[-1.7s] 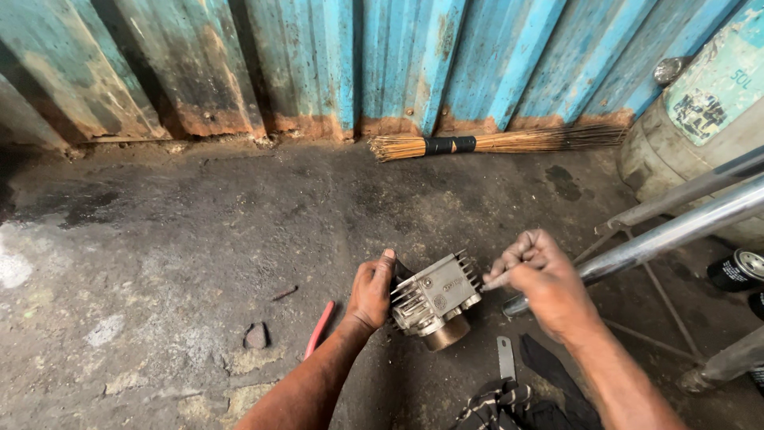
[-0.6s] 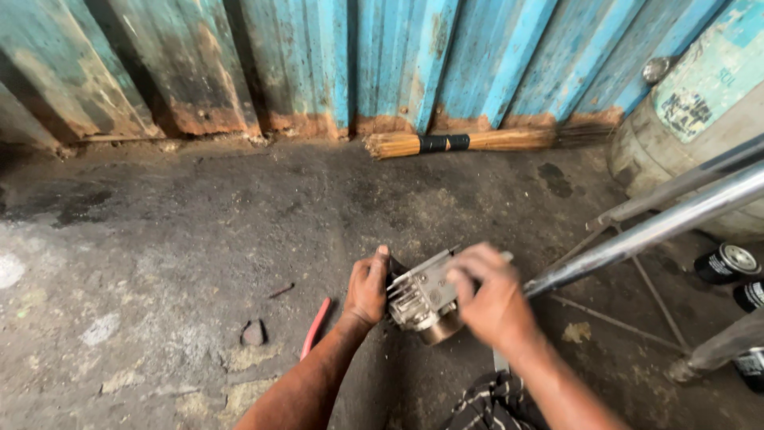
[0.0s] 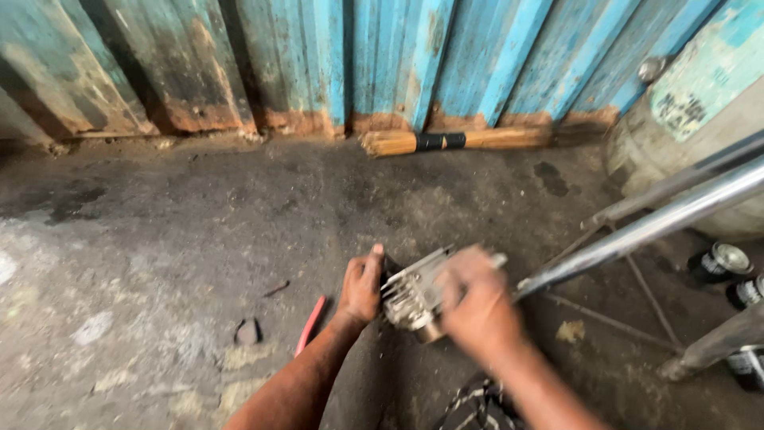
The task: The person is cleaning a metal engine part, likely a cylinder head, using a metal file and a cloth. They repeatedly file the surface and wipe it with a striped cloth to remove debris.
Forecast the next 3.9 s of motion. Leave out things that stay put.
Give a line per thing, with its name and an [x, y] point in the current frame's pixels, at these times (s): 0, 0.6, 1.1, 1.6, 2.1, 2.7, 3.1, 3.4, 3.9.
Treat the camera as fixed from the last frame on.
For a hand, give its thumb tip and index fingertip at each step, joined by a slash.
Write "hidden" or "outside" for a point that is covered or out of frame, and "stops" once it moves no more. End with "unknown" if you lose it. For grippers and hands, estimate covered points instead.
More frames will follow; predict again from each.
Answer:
small metal file: [487, 265] [486, 264] [491, 260] [495, 264] [506, 277] [474, 274] [486, 265] [464, 300] [477, 298]
right hand: [448, 275]/[444, 278] [447, 269]/[442, 273] [455, 266]/[448, 263] [461, 270]/[455, 266] [470, 281]/[464, 275] [436, 287]/[432, 283] [448, 277]/[442, 280] [427, 320]/[417, 310] [436, 315]/[432, 308]

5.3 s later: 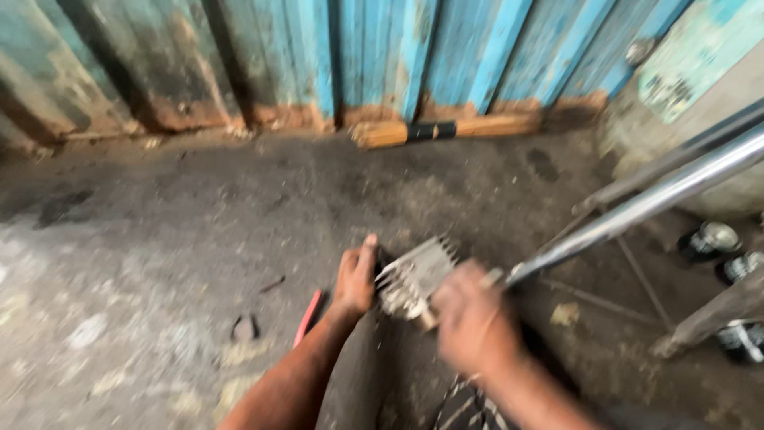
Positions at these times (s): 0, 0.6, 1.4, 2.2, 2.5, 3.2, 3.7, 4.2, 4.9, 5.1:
finned metal engine cylinder: [414, 281] [411, 282] [407, 285] [406, 284] [411, 283] [394, 287] [414, 286] [407, 282] stops
small metal file: [487, 278] [487, 269] [464, 240] [461, 239] [470, 236] [438, 251] [493, 242] [460, 256] hidden hidden
right hand: [451, 295]/[446, 295] [451, 278]/[446, 281] [422, 256]/[408, 251] [421, 255]/[408, 259] [435, 252]/[418, 250] [409, 273]/[390, 272] [451, 254]/[444, 249] [415, 268]/[414, 270] [429, 256]/[430, 263] [420, 265]/[417, 270]

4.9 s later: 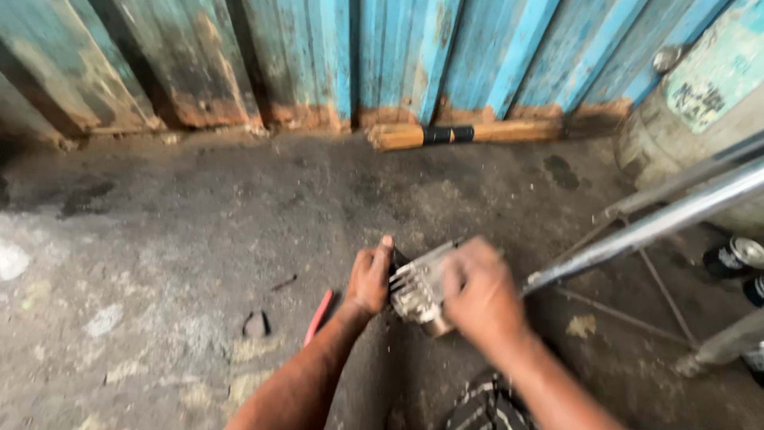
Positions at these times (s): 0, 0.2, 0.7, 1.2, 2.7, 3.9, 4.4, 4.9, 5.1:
finned metal engine cylinder: [423, 288] [422, 286] [428, 289] [417, 290] [432, 284] [416, 272] [391, 268] [398, 267] [410, 274]
dark striped cloth: [483, 405] [483, 405] [465, 413] [428, 276] [478, 297] [418, 401] [447, 324] [428, 237] [443, 274]
left hand: [387, 239]/[384, 273] [387, 238]/[389, 269] [384, 241]/[394, 271] [391, 238]/[390, 273] [402, 257]/[399, 268] [372, 228]/[374, 263] [329, 198]/[384, 220] [366, 212]/[383, 233] [396, 219]/[391, 233]
right hand: [451, 259]/[451, 266] [442, 268]/[438, 273] [483, 400]/[471, 376] [422, 274]/[432, 263] [483, 258]/[472, 262] [426, 397]/[420, 384] [427, 293]/[435, 272] [425, 263]/[438, 235] [450, 259]/[461, 246]

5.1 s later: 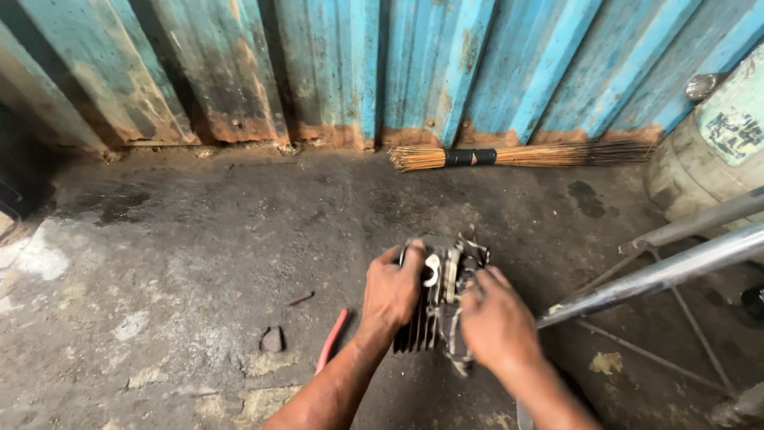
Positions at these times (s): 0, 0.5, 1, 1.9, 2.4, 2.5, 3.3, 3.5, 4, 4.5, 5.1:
finned metal engine cylinder: [431, 296] [427, 295] [410, 291] [417, 308] [428, 311] [431, 313] [433, 325] [429, 332] [431, 334] [446, 303] [434, 307]
dark striped cloth: [463, 299] [459, 332] [500, 313] [444, 280] [463, 285] [467, 286] [466, 294] [484, 318] [472, 292] [477, 390] [477, 390]
left hand: [419, 241]/[414, 254] [409, 245]/[408, 257] [374, 240]/[382, 268] [402, 255]/[409, 274] [441, 254]/[431, 271] [446, 255]/[434, 270] [431, 267]/[427, 289] [423, 274]/[421, 290] [426, 283]/[425, 291] [421, 286]/[421, 284] [430, 342]/[413, 278]
right hand: [473, 283]/[485, 270] [464, 301]/[477, 301] [508, 284]/[515, 272] [467, 306]/[456, 288] [441, 316]/[461, 290] [451, 325]/[458, 303] [461, 306]/[467, 292] [475, 295]/[480, 296] [451, 293]/[462, 292] [525, 297]/[542, 284] [464, 300]/[462, 289]

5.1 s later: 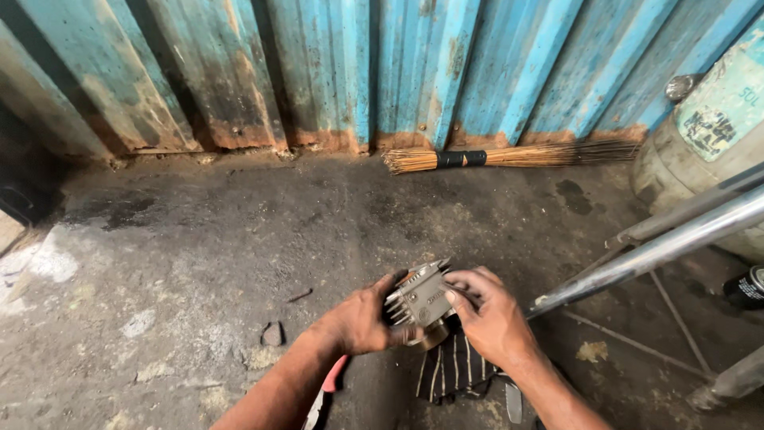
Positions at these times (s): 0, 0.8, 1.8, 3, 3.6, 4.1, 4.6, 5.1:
finned metal engine cylinder: [420, 302] [420, 296] [419, 294] [417, 287] [419, 287] [417, 287] [414, 287] [409, 287]
right hand: [449, 294]/[447, 284] [446, 288]/[446, 284] [444, 297]/[445, 298] [450, 286]/[449, 286] [438, 301]/[439, 302] [444, 291]/[444, 297] [418, 299]/[416, 290] [412, 294]/[412, 289]

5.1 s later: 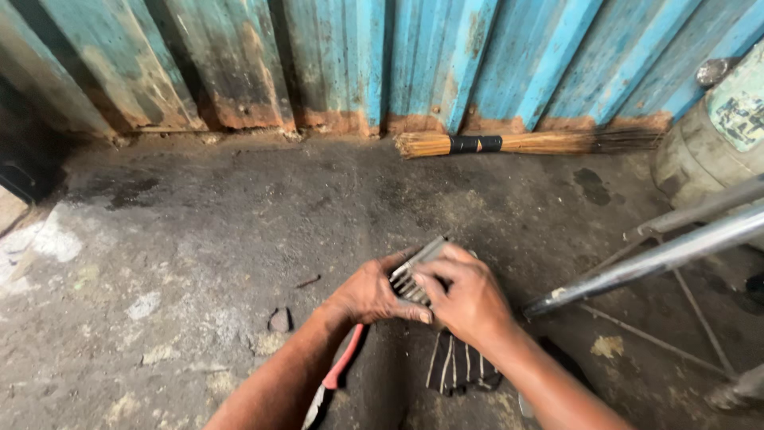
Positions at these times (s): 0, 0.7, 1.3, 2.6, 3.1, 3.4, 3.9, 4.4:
small metal file: [475, 264] [467, 258] hidden [485, 245] [489, 241] [490, 244] [467, 253] hidden
right hand: [422, 282]/[423, 276] [420, 284]/[420, 280] [434, 284]/[433, 280] [438, 271]/[441, 267] [443, 267]/[444, 266] [441, 268]/[442, 266] [431, 278]/[431, 274] [447, 275]/[449, 272]

